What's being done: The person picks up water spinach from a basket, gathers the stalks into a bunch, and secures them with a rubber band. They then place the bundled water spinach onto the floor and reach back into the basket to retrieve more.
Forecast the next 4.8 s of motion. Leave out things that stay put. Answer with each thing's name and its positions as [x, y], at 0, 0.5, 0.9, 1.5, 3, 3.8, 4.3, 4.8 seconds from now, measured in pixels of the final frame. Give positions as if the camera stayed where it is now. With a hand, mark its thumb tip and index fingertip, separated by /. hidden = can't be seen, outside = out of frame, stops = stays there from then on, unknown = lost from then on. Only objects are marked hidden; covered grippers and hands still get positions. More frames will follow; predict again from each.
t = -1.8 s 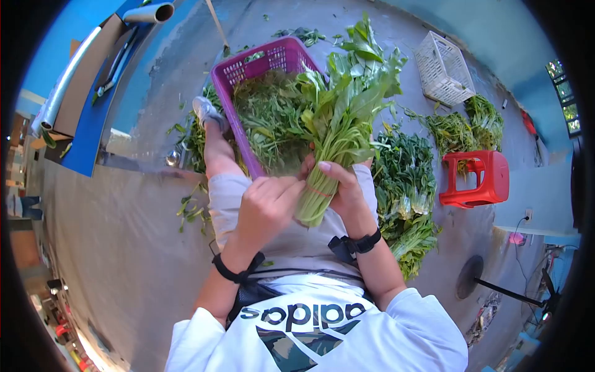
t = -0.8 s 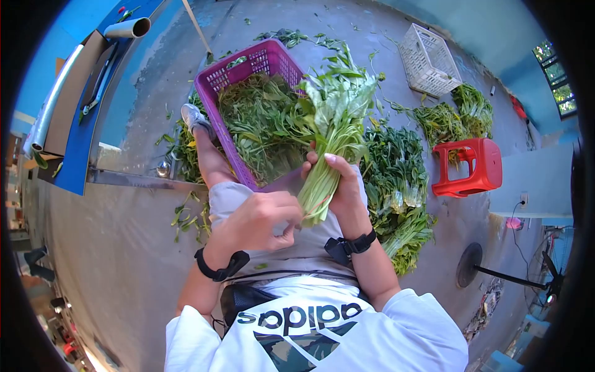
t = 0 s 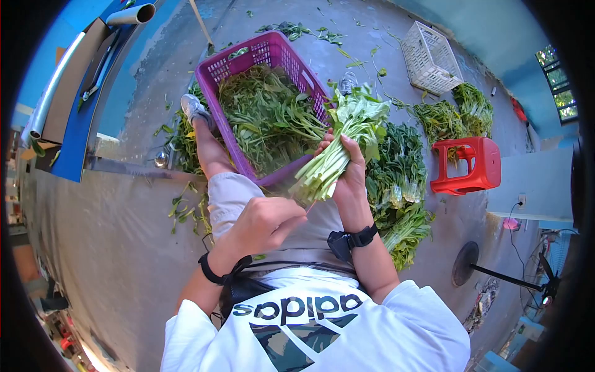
bunch of water spinach: [346, 139] [351, 139] [350, 100] [305, 104] [285, 129] [281, 129] [288, 132] [301, 117]
leafy half bunch of water spinach: hidden hidden hidden hidden hidden hidden [226, 74] [212, 102]
left hand: [301, 221]/[300, 215] [275, 202]/[275, 196] [191, 224]/[188, 223] [284, 210]/[270, 161] [289, 184]/[281, 156] [276, 179]/[271, 158] [265, 176]/[262, 160] [216, 177]/[214, 162]
right hand: [346, 136]/[332, 131] [352, 132]/[343, 124] [314, 158]/[314, 137] [271, 176]/[274, 153] [286, 174]/[280, 156] [287, 173]/[287, 143] [287, 166]/[284, 143] [317, 152]/[308, 133]

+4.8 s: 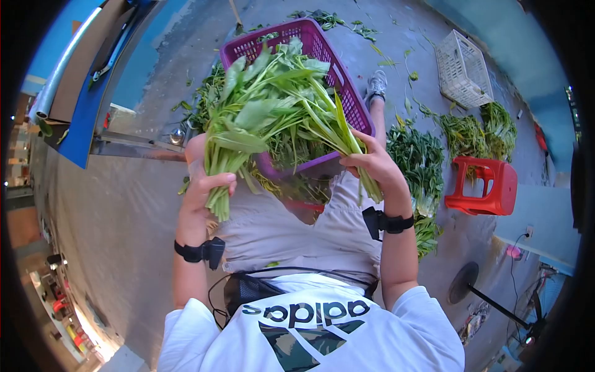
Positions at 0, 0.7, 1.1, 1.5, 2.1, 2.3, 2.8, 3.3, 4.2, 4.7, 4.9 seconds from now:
bunch of water spinach: [330, 121] [438, 108] [416, 111] [402, 107] [374, 112] [369, 112] [287, 101] [252, 129] [256, 117] [224, 123] [239, 121]
leafy half bunch of water spinach: [234, 130] [183, 80] [291, 107] [283, 111] [277, 126] [263, 136] stops
left hand: [232, 175]/[231, 157] [202, 130]/[202, 124] [273, 148]/[261, 130] [267, 154]/[253, 135] [279, 174]/[259, 139] [283, 179]/[266, 148] [312, 173]/[309, 144] [279, 153]/[281, 146] [278, 156]/[274, 151] [250, 149]/[247, 142] [263, 154]/[258, 146]
right hand: [342, 162]/[336, 139] [430, 145]/[431, 131] [408, 151]/[410, 138] [395, 151]/[397, 138] [367, 155]/[367, 139] [362, 155]/[362, 136] [290, 185]/[293, 142] [289, 183]/[294, 158] [293, 168]/[294, 164] [338, 149]/[340, 136] [349, 157]/[341, 136]

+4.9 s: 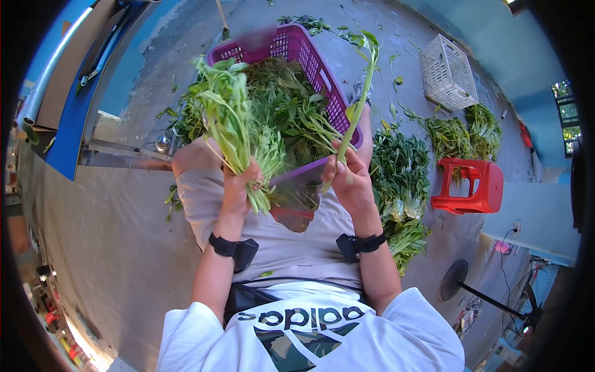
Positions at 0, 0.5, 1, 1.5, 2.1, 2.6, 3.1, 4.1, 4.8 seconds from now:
bunch of water spinach: [231, 130] [252, 98] [268, 114] [292, 130] [260, 109] [268, 103] [256, 117] [282, 122] [263, 117]
few water spinach stalks: hidden hidden hidden hidden hidden hidden [386, 122] [359, 124] [406, 157]
left hand: [255, 164]/[250, 155] [294, 135]/[283, 113] [308, 164]/[302, 153] [304, 197]/[297, 182] [301, 157]/[290, 139] [307, 173]/[296, 156] [288, 170]/[281, 154] [298, 174]/[295, 162] [287, 173]/[282, 158]
right hand: [342, 165]/[333, 144] [320, 169]/[311, 169] [330, 166]/[318, 167] [351, 152]/[339, 147] [323, 179]/[322, 172] [388, 164]/[396, 140] [363, 160]/[356, 163] [316, 176]/[315, 174] [389, 155]/[380, 158]

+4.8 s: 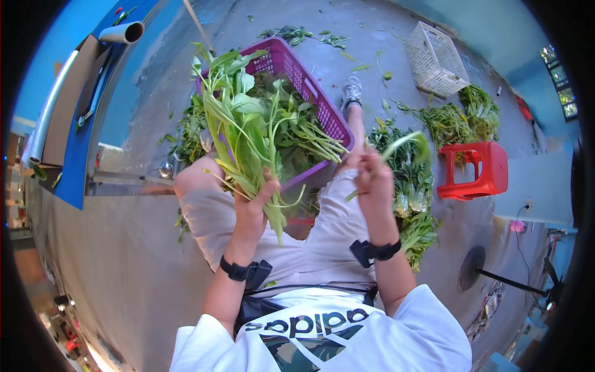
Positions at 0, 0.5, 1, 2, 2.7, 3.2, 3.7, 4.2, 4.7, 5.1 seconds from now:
bunch of water spinach: [244, 135] [253, 136] [243, 140] [242, 146] [273, 130] [245, 136] [267, 144] [251, 139] [273, 136] [279, 135]
few water spinach stalks: [390, 151] [344, 122] [380, 147] [413, 166] [336, 135] [360, 137] [324, 142] [382, 151] [361, 132] [338, 131]
left hand: [272, 184]/[267, 171] [280, 188]/[274, 174] [272, 180]/[268, 168] [285, 188]/[272, 177] [303, 197]/[284, 171] [278, 183]/[271, 186] [291, 195]/[289, 184] [273, 201]/[280, 191] [286, 213]/[285, 198] [287, 215]/[284, 201]
right hand: [373, 152]/[364, 156] [334, 161]/[326, 166] [318, 180]/[313, 178] [397, 151]/[392, 151] [299, 190]/[301, 185] [315, 190]/[316, 183] [296, 204]/[297, 199] [334, 180]/[329, 181] [303, 196]/[302, 191] [296, 204]/[295, 200]

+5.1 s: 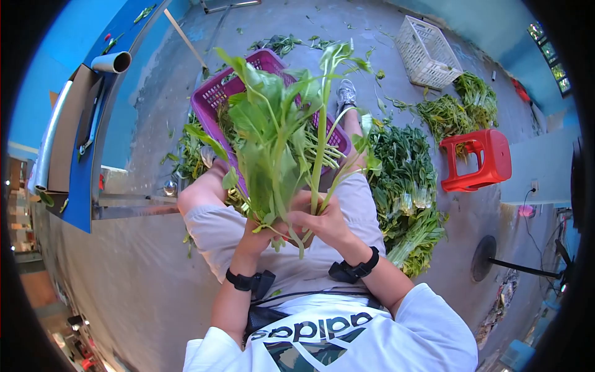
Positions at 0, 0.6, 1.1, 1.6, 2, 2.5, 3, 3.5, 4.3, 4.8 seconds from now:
bunch of water spinach: [270, 149] [255, 154] [250, 164] [261, 158] [239, 168] [179, 178] [207, 174] [211, 167] [202, 142] [177, 137]
few water spinach stalks: [325, 139] [310, 165] [334, 160] [310, 156] [334, 157] [353, 142] [325, 147] [310, 140] [276, 130] [260, 128]
left hand: [284, 226]/[281, 212] [287, 208]/[282, 197] [273, 200]/[279, 183] [283, 199]/[279, 183] [266, 198]/[259, 184] [204, 194]/[195, 184] [218, 183]/[223, 180] [230, 175]/[225, 170] [209, 156]/[218, 145] [191, 145]/[191, 138]
right hand: [290, 215]/[289, 211] [281, 233]/[284, 215] [302, 196]/[306, 202] [290, 209]/[293, 204] [306, 193]/[308, 192] [344, 172]/[338, 171] [345, 178]/[330, 180] [338, 183]/[321, 195] [281, 174]/[271, 184] [257, 173]/[263, 174]

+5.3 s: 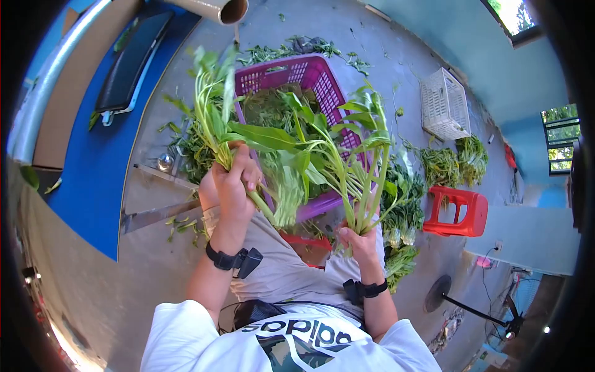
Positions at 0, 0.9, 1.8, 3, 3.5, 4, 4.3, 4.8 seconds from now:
bunch of water spinach: [218, 135] [386, 219] [324, 214] [323, 230] [242, 271] [115, 304] [113, 291] [131, 301]
few water spinach stalks: [358, 163] [416, 208] [382, 199] [385, 204] [386, 222] [395, 206] [399, 208] [436, 224]
left hand: [244, 149]/[244, 147] [390, 238]/[383, 219] [358, 243]/[346, 231] [354, 255]/[345, 247] [270, 286]/[254, 268] [149, 321]/[143, 310] [143, 305]/[132, 297] [168, 308]/[168, 302]
right hand: [340, 228]/[343, 225] [402, 253]/[397, 257] [358, 258]/[363, 262] [357, 270]/[361, 271] [354, 281]/[356, 281] [371, 265]/[369, 263] [384, 265]/[381, 263] [428, 272]/[415, 293]

